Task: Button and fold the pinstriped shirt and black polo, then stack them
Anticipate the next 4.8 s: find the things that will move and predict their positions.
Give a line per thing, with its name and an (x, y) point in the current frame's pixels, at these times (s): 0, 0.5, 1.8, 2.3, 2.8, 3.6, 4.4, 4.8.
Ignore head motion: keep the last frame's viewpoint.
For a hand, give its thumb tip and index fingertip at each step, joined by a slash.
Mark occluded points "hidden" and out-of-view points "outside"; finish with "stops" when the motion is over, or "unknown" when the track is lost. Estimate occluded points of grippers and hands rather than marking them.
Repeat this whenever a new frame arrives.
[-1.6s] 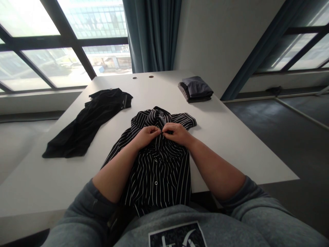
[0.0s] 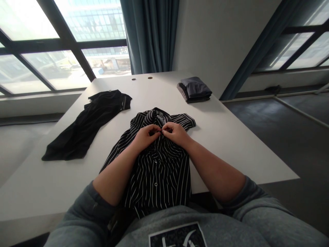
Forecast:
left hand: (160, 133)/(161, 132) (156, 133)/(159, 127) (148, 134)/(147, 137) (150, 122)/(152, 123) (153, 126)/(155, 125) (147, 119)/(148, 118) (141, 113)/(141, 114) (141, 113)/(140, 115)
right hand: (163, 132)/(163, 133) (174, 131)/(165, 126) (172, 148)/(162, 137) (169, 125)/(166, 127) (171, 123)/(174, 122) (169, 130)/(165, 130) (174, 119)/(175, 117) (176, 118)/(176, 116)

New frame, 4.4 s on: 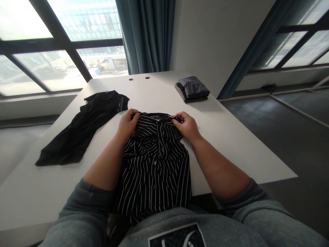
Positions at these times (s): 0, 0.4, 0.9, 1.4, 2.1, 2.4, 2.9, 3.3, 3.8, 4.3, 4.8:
left hand: (139, 114)/(138, 116) (138, 114)/(137, 116) (147, 119)/(146, 118) (155, 123)/(153, 124) (151, 119)/(151, 119) (159, 126)/(159, 127) (160, 129)/(161, 126) (161, 128)/(161, 129) (160, 129)/(159, 128) (160, 128)/(160, 125) (162, 129)/(162, 126)
right hand: (172, 120)/(174, 118) (175, 119)/(175, 117) (170, 123)/(168, 123) (166, 131)/(161, 132) (167, 129)/(164, 128) (164, 130)/(161, 131) (164, 130)/(161, 130) (164, 130)/(160, 129) (164, 129)/(160, 128) (165, 127)/(162, 128) (166, 128)/(165, 129)

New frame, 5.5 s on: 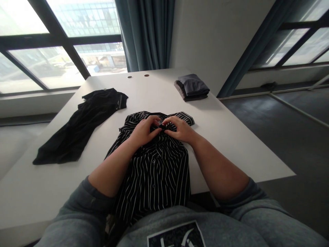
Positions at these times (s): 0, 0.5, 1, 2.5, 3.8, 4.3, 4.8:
black pinstriped shirt: (155, 162) (154, 162) (152, 163) (132, 165) (161, 144) (162, 121) (152, 136)
left hand: (159, 130)/(160, 121) (148, 129)/(148, 127) (136, 119)/(135, 118) outside unknown
right hand: (166, 131)/(163, 126) (169, 126)/(166, 125) (171, 119)/(171, 119) outside unknown

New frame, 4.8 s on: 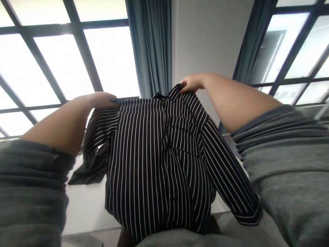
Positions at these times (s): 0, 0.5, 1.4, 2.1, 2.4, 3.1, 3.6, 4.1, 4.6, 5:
black pinstriped shirt: (159, 161) (158, 178) (157, 172) (156, 170) (158, 167) (159, 173) (158, 173) (159, 173) (164, 174) (163, 175)
right hand: (178, 92)/(179, 93) (163, 139)/(164, 134) (156, 149)/(157, 144) (157, 144)/(157, 140) (166, 143)/(166, 138) (203, 154)/(200, 149) (196, 182)/(193, 176) (211, 210)/(203, 211) (235, 205)/(224, 205) (222, 213)/(210, 203)

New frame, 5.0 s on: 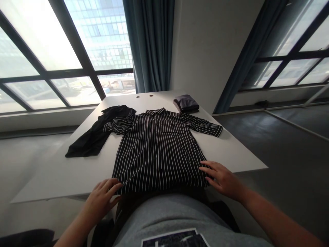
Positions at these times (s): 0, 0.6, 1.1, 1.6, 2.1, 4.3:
left hand: (117, 192)/(120, 187) (112, 202)/(120, 201) (139, 154)/(139, 149) (140, 144)/(139, 137) (107, 132)/(103, 128) (116, 123)/(117, 122)
right hand: (210, 177)/(200, 169) (217, 182)/(206, 178) (198, 135)/(198, 129) (209, 130)/(211, 127) (210, 130)/(211, 128) (212, 131)/(213, 129)

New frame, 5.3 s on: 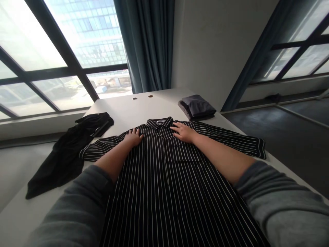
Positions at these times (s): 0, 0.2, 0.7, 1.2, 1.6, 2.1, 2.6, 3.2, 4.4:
black pinstriped shirt: (167, 175) (164, 173) (164, 173) (163, 172) (161, 172) (164, 171) (164, 171) (172, 173) (179, 171)
right hand: (174, 134)/(171, 127) (166, 127)/(165, 121) (166, 126)/(165, 120) (172, 122)/(176, 118) (175, 122)/(181, 118) (171, 124)/(173, 119) (175, 123)/(180, 119) (205, 130)/(207, 126) (242, 148)/(246, 142)

